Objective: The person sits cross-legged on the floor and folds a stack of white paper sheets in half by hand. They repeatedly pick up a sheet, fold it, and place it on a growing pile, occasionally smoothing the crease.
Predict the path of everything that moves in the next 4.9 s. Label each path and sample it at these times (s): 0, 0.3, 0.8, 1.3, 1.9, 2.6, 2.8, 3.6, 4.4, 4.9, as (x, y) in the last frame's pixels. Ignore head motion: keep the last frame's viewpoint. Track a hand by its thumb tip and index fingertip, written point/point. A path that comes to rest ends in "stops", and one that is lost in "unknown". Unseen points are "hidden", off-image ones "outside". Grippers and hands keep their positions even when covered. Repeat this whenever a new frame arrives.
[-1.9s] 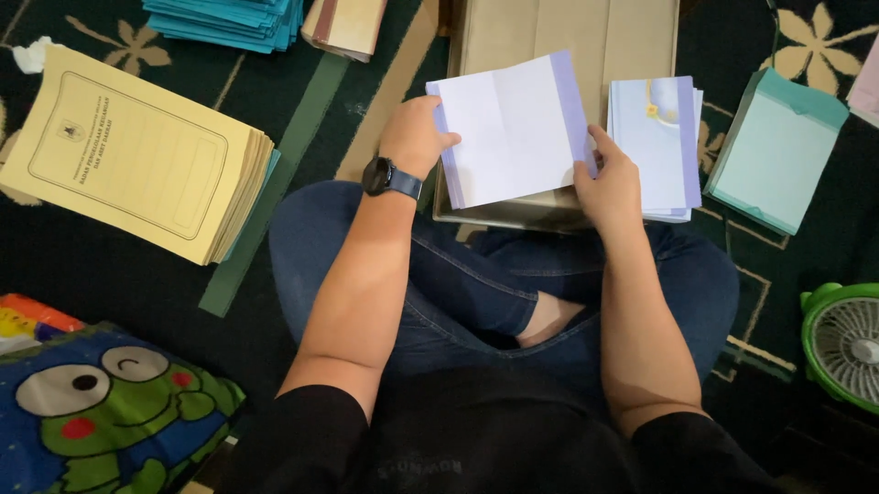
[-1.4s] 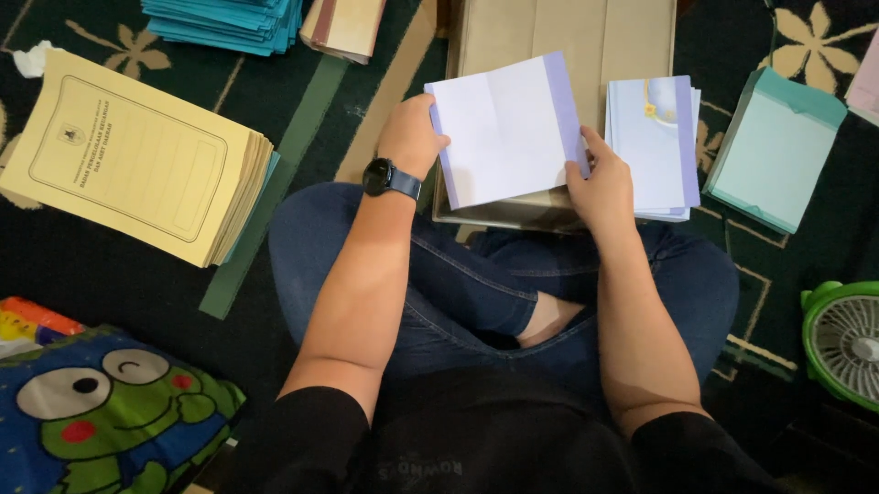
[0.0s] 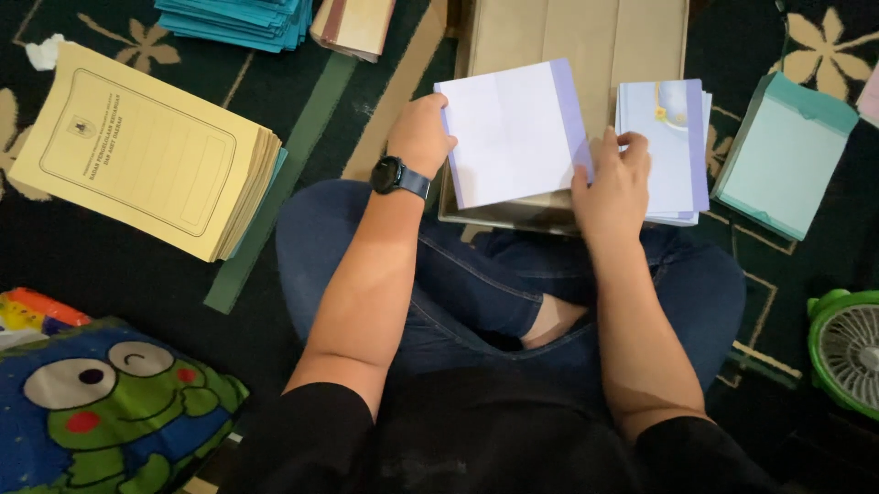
white card with purple edges: (663, 147) (663, 147) (663, 147) (663, 147) (663, 147) (658, 141) (672, 141) (552, 102) (513, 133) (513, 133)
left hand: (453, 139)/(442, 106) (450, 137)/(442, 106) (479, 124)/(467, 87) (480, 128)/(467, 87) (483, 127)/(467, 92) (493, 116)/(489, 99) (507, 103)/(511, 100) (483, 97)/(493, 90) (443, 126)/(439, 127) (446, 123)/(439, 128)
right hand: (583, 172)/(612, 133) (524, 170)/(514, 143) (518, 175)/(503, 149) (496, 137)/(492, 98) (581, 152)/(596, 136) (635, 189)/(710, 152) (668, 166)/(678, 140) (605, 148)/(614, 126) (577, 154)/(594, 124) (574, 157)/(591, 128)

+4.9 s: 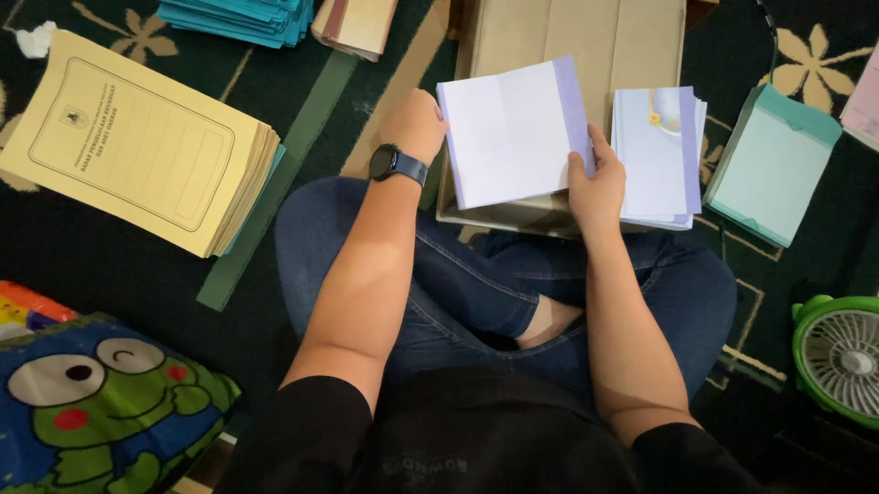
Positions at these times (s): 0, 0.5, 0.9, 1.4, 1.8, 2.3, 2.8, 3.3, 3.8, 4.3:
white card with purple edges: (655, 151) (655, 151) (655, 151) (655, 151) (655, 151) (655, 151) (655, 151) (655, 151) (651, 150) (578, 145)
left hand: (450, 120)/(442, 124) (451, 114)/(463, 101) (496, 145)/(469, 125) (496, 169)/(469, 120) (495, 168)/(469, 119) (482, 177)/(465, 109) (485, 176)/(470, 112) (495, 162)/(495, 112) (528, 142)/(537, 129) (502, 117)/(519, 107)
right hand: (576, 156)/(593, 128) (577, 156)/(591, 129) (579, 158)/(595, 126) (505, 142)/(487, 105) (511, 163)/(496, 125) (495, 122)/(479, 85) (504, 175)/(536, 130) (620, 186)/(678, 159) (648, 177)/(690, 153) (507, 185)/(522, 148)

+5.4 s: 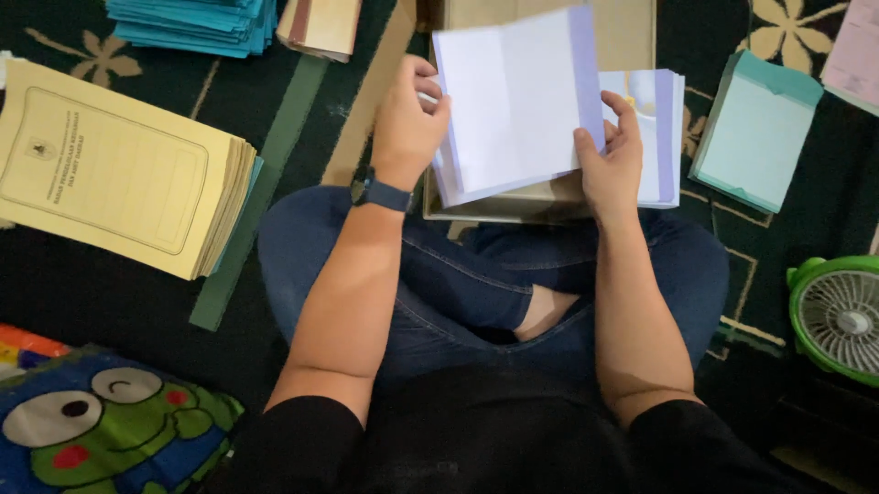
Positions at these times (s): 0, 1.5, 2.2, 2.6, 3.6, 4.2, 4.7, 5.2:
white card with purple edges: (518, 102) (493, 123) stops
left hand: (445, 97)/(433, 78) (468, 155)/(447, 114) (455, 129)/(444, 115) (472, 145)/(452, 113) (520, 100)/(507, 57) (537, 140)/(553, 122) (564, 161)/(559, 175) (629, 151)/(636, 150)
right hand: (582, 132)/(601, 98) (551, 142)/(569, 106) (492, 161)/(474, 127) (503, 150)/(510, 106) (531, 157)/(538, 117) (525, 163)/(532, 118) (566, 142)/(570, 104) (703, 156)/(694, 147)

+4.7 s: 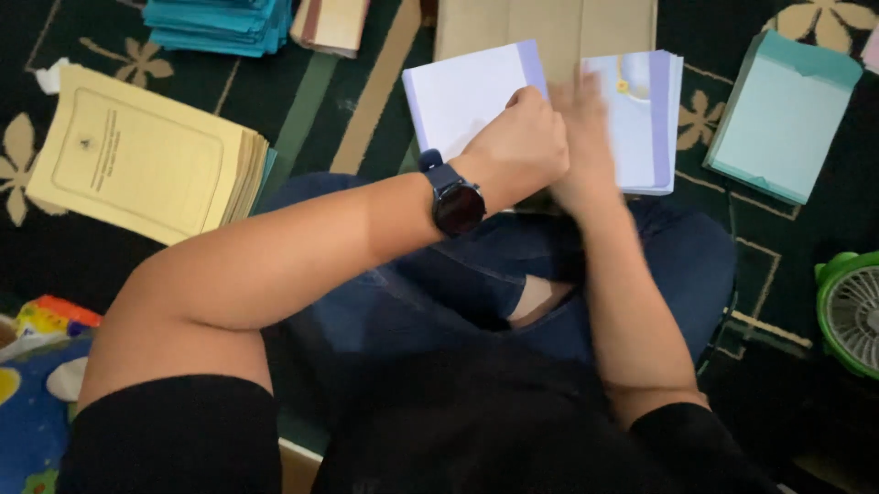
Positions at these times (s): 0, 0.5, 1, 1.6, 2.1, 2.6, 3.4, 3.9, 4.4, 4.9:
white card with purple edges: (628, 122) (628, 122) (629, 99) (630, 107) (626, 110) (601, 109) (473, 63) (475, 98) (469, 104) (471, 105)
left hand: (536, 140)/(534, 155) (617, 133)/(625, 132) (665, 149)/(636, 119) (657, 156)/(629, 95) (650, 171)/(628, 105) (563, 146)/(544, 150) (425, 97)/(417, 71) (425, 114)/(401, 86) stops
right hand: (535, 120)/(540, 84) (689, 136)/(681, 126) (670, 136)/(684, 146) (668, 138)/(692, 159) (662, 142)/(672, 157) (663, 143)/(673, 159) (559, 92)/(569, 96) (545, 122)/(551, 100) (504, 162)/(528, 105) (511, 168)/(525, 117)

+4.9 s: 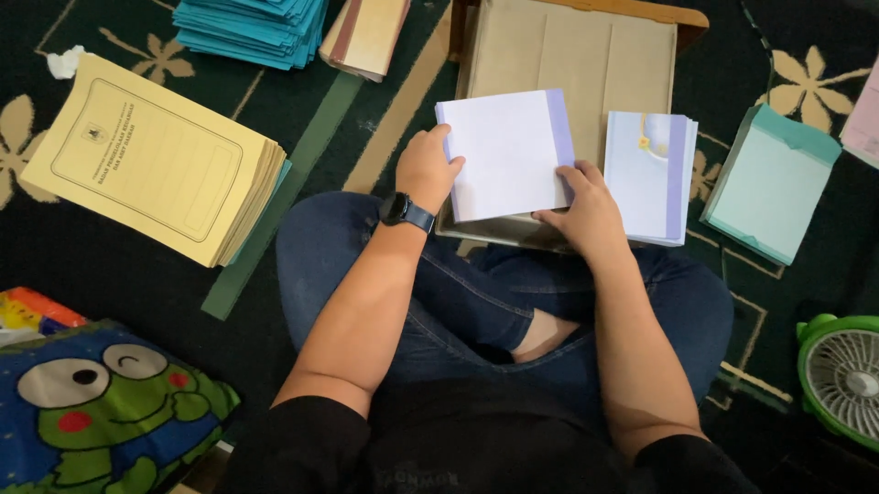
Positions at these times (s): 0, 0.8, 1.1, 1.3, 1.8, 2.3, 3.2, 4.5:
white card with purple edges: (647, 176) (647, 176) (647, 176) (647, 176) (644, 169) (563, 150) (529, 145) (511, 151)
left hand: (460, 157)/(444, 127) (523, 190)/(514, 153) (523, 179)/(514, 140) (521, 178)/(510, 138) (519, 181)/(509, 140) (536, 154)/(524, 150) (484, 156)/(474, 115) (512, 185)/(493, 138)
right hand: (541, 218)/(559, 172) (553, 215)/(560, 176) (551, 217)/(562, 180) (606, 203)/(641, 183) (609, 221)/(687, 181) (538, 204)/(533, 184) (589, 179)/(606, 144) (573, 182)/(586, 154)

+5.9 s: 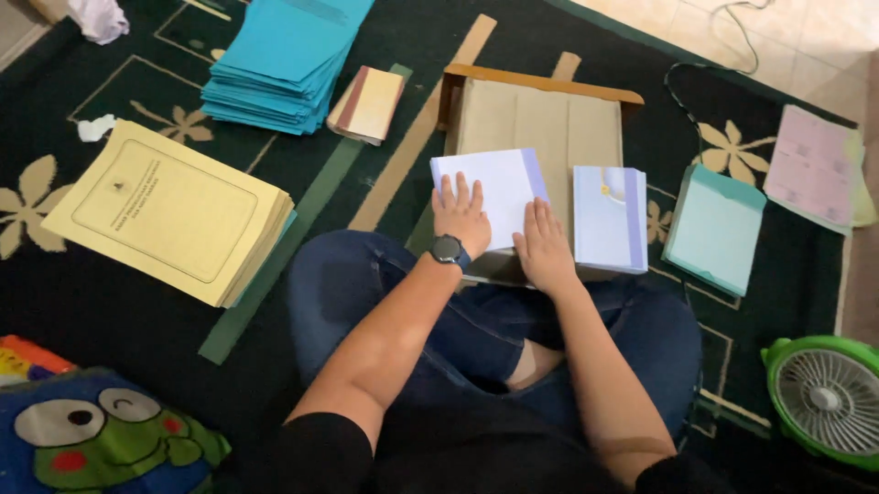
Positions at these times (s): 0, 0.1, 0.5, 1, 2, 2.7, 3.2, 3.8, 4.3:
white card with purple edges: (607, 217) (607, 217) (607, 217) (607, 217) (608, 212) (611, 189) (512, 170) (490, 186) (488, 193)
left hand: (482, 212)/(477, 183) (489, 210)/(480, 182) (509, 179)/(495, 152) (520, 182)/(524, 167) (637, 252)/(611, 213) (588, 198)/(580, 182) (469, 185)/(463, 176) (453, 194)/(431, 169) (451, 200)/(428, 170)
right hand: (516, 236)/(529, 206) (520, 239)/(534, 211) (521, 238)/(537, 211) (620, 231)/(619, 224) (639, 240)/(646, 249) (654, 232)/(658, 224) (572, 186)/(581, 154) (538, 198)/(548, 172) (514, 216)/(522, 194)

